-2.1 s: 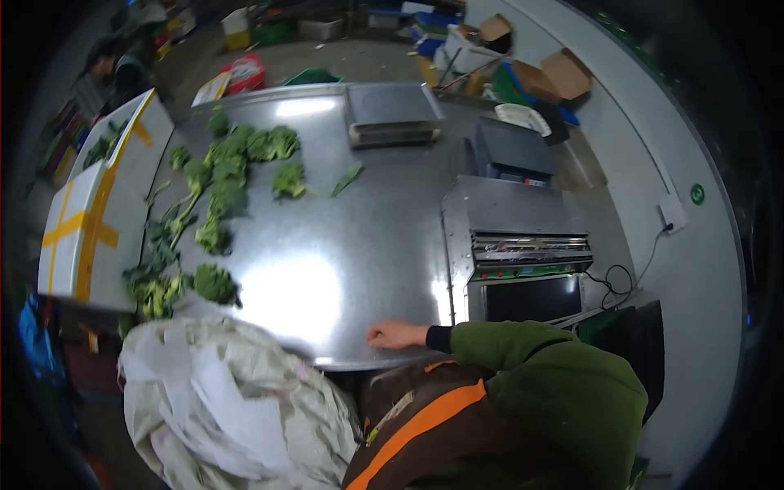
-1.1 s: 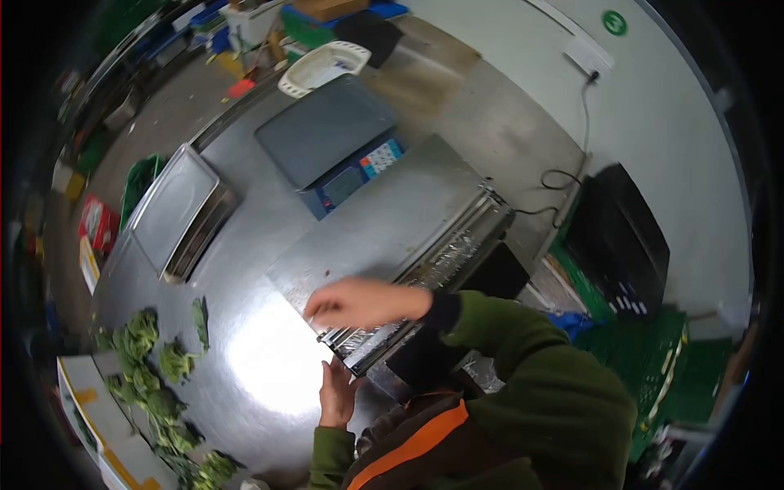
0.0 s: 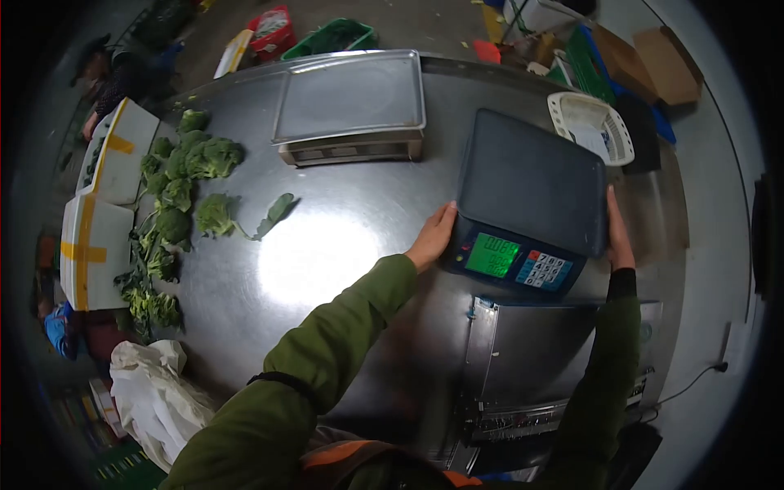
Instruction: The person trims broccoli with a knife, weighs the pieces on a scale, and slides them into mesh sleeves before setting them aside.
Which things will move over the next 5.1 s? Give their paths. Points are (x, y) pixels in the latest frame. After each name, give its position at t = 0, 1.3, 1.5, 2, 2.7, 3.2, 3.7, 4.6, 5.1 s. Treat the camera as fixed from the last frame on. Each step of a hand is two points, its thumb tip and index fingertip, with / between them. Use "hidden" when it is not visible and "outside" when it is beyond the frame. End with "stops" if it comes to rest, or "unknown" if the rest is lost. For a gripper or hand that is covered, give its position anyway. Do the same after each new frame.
blue digital scale with gray tray: (529, 202) (331, 337) (331, 343) (308, 347) (308, 347) (308, 347) (308, 347) (263, 343) (256, 358)
white woven sack of mesh sleeves: (159, 398) (159, 398) (159, 398) (165, 441) (163, 416) (172, 430) stops
knife with silver handle: hidden hidden hidden (151, 364) (168, 362) (162, 356) (335, 345) (340, 343) (321, 172)
broccoli head: (217, 216) (217, 216) (217, 216) (217, 216) (217, 216) (217, 216) (217, 216) (194, 293) (176, 303)
long broccoli leaf: (277, 213) (277, 213) (277, 213) (277, 213) (277, 213) (277, 213) (277, 213) (202, 307) (174, 351)
left hand: (452, 203)/(457, 206) (244, 346)/(256, 342) (180, 357)/(179, 338) (165, 420)/(166, 413) (153, 367)/(152, 362) (153, 349)/(146, 336) (216, 238)/(192, 208) (185, 300)/(202, 289) (158, 310)/(169, 297)
right hand: (612, 189)/(596, 192) (404, 354)/(416, 346) (384, 375)/(412, 361) (178, 360)/(185, 347) (176, 367)/(182, 358) (195, 377)/(205, 372) (369, 365)/(374, 367) (344, 353)/(342, 351) (330, 163)/(335, 173)

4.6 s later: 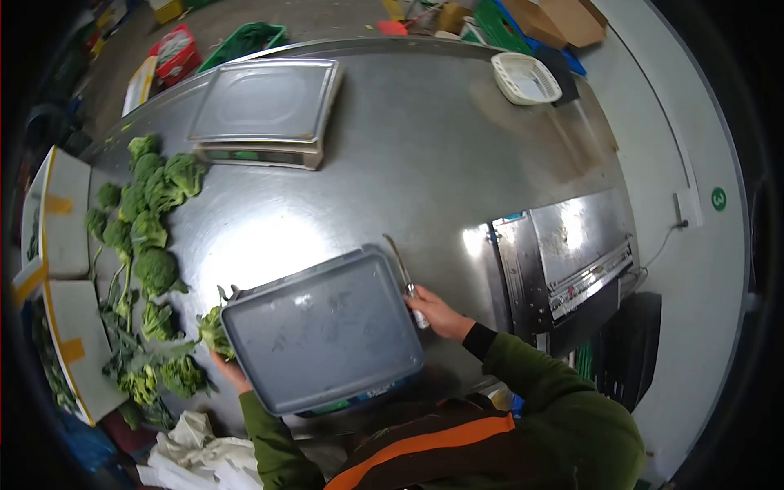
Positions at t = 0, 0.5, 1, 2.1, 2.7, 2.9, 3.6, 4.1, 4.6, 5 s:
blue digital scale with gray tray: (325, 333) (324, 353) stops
knife with silver handle: (408, 284) (340, 150) (334, 153) (215, 489) (241, 472) (245, 469) (273, 448) outside (329, 466) (350, 412)
broccoli head: (217, 331) (201, 354) (191, 369) outside (249, 454) (254, 455) (289, 463) (272, 470) (290, 445) (320, 400)
long broccoli leaf: (242, 341) (230, 405) (246, 408) (194, 346) stops
left hand: (212, 342)/(224, 321) (187, 372)/(189, 351) (184, 385)/(187, 366) outside outside outside outside/(250, 482) (262, 482)/(247, 451) (282, 456)/(272, 426) (189, 389)/(177, 401)
right hand: (406, 296)/(400, 297) (335, 143)/(332, 153) (335, 148)/(332, 155) (214, 476)/(211, 462) (259, 445)/(259, 457) (262, 444)/(260, 455) (301, 425)/(288, 435) (304, 485)/(277, 447) (315, 450)/(307, 416) (345, 394)/(344, 364)

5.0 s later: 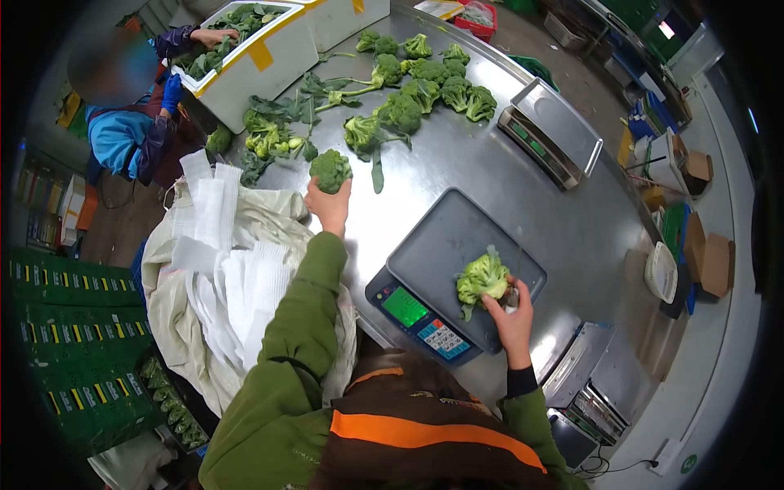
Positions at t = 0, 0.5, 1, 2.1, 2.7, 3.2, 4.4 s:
knife with silver handle: (511, 298) (551, 297) (551, 307) (404, 235) (387, 246) (373, 255) (386, 222)
broccoli head: (330, 170) (330, 163) (346, 185) (309, 253) (292, 243) (320, 245) (309, 236)
left hand: (354, 182)/(317, 176) (317, 155)/(335, 151) (315, 179)/(373, 172) (309, 282)/(288, 233) (289, 265)/(259, 224) (322, 288)/(275, 222) (279, 241)/(320, 229)
right hand: (490, 296)/(509, 280) (550, 286)/(539, 296) (551, 294)/(541, 302) (393, 259)/(386, 249) (406, 233)/(396, 226) (360, 256)/(352, 248) (388, 234)/(385, 227)

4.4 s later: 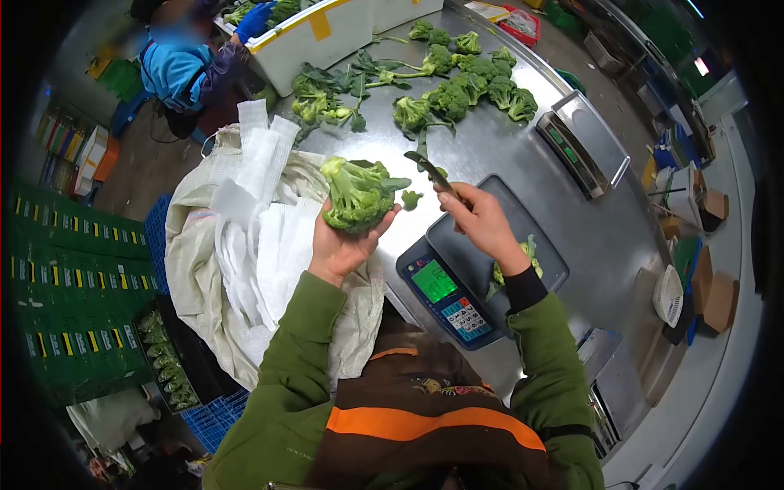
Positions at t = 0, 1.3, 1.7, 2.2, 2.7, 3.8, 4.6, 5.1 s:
knife with silver handle: (446, 186) (535, 345) (533, 353) (523, 343) hidden (519, 367) stops
broccoli head: (524, 261) (530, 274) (520, 259) (497, 247) (489, 244) stops
broccoli head: (359, 195) (563, 303) (563, 317) (549, 302) (515, 254) (524, 265) stops
white foam mesh sleeve: hidden hidden hidden hidden hidden (301, 310) (530, 312) (506, 320)
left hand: (334, 191)/(378, 185) (516, 301)/(524, 247) (517, 271)/(511, 242) (476, 234)/(506, 253) (484, 266)/(487, 229) (302, 303)/(289, 285) (514, 349)/(520, 313) (489, 311)/(495, 295)
right hand: (446, 197)/(442, 193) (580, 320)/(562, 312) (580, 334)/(560, 324) (568, 317)/(550, 310) (509, 271)/(535, 260) (540, 350)/(548, 340) (525, 323)/(530, 317) (525, 336)/(524, 331)

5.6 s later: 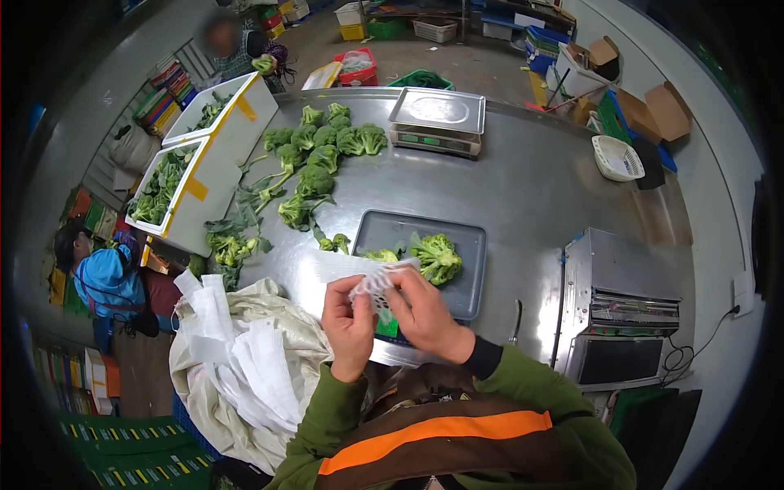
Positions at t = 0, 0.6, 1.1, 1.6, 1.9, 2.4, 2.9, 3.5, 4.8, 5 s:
broccoli head: (382, 257) (382, 257) (382, 257) (382, 257) (390, 276) (397, 299) (455, 266) (527, 255) (518, 250) (518, 250)
broccoli head: (436, 258) (436, 258) (436, 258) (436, 258) (432, 264) (438, 296) (490, 255) (540, 238) stops
broccoli head: hidden hidden hidden hidden hidden (307, 265) (307, 265) (307, 265) (387, 230) (417, 238)
white foam mesh sleeve: (371, 281) (469, 235) (492, 241) (405, 258) (415, 260) (419, 294) (471, 264) (535, 247) stops
left hand: (368, 293)/(364, 282) (422, 235)/(440, 235) (492, 271)/(489, 232) (372, 273)/(373, 272) (368, 249)/(371, 256) (376, 273)/(379, 263) (450, 258)/(443, 245) (488, 228)/(478, 215) (351, 209)/(371, 211) (336, 207)/(349, 204)
right hand: (384, 306)/(384, 296) (458, 261)/(472, 233) (513, 253)/(511, 235) (424, 259)/(428, 254) (441, 231)/(442, 242) (450, 274)/(443, 262) (507, 241)/(503, 241) (544, 228)/(556, 220) (393, 235)/(395, 217) (426, 238)/(419, 227)

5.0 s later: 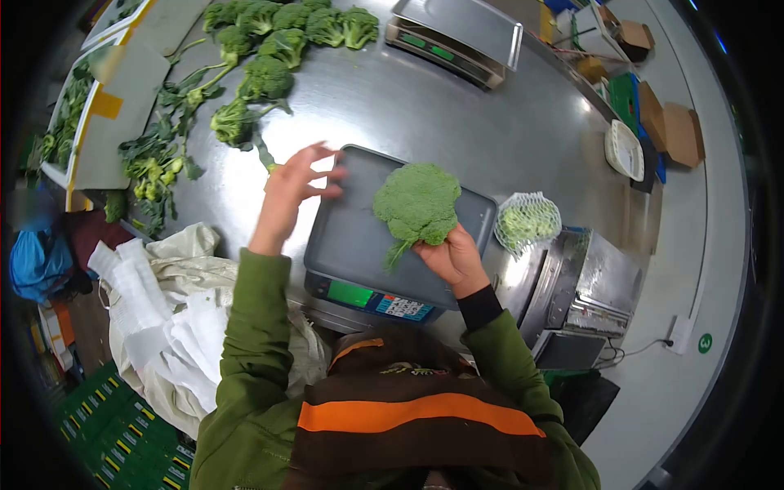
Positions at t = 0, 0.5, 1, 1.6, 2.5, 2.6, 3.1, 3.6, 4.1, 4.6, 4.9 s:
broccoli head: (416, 205) (421, 218) (417, 232) (448, 269) (424, 257) (428, 262) (438, 272) stops
broccoli head: (233, 122) (231, 120) (231, 128) (300, 203) (387, 273) (390, 280) (381, 288) stops
white foam mesh sleeve: hidden hidden hidden hidden hidden hidden (217, 343) (215, 386) (397, 393) (391, 381) (316, 381)
left hand: (306, 156)/(324, 146) (236, 113)/(208, 120) (211, 142)/(229, 129) (259, 186)/(292, 172) (401, 290)/(386, 259) (397, 299)/(386, 273) (229, 343)/(204, 343) (219, 387)/(202, 390) (409, 420)/(385, 393) (396, 406)/(378, 360) (265, 369)/(266, 350)
right hand: (436, 219)/(425, 193) (437, 231)/(427, 205) (439, 248)/(428, 226) (474, 282)/(463, 265) (431, 274)/(436, 246) (426, 286)/(434, 250) (450, 282)/(468, 245) (427, 335)/(424, 310) (410, 405)/(401, 395) (405, 403)/(395, 397) (413, 394)/(404, 386)

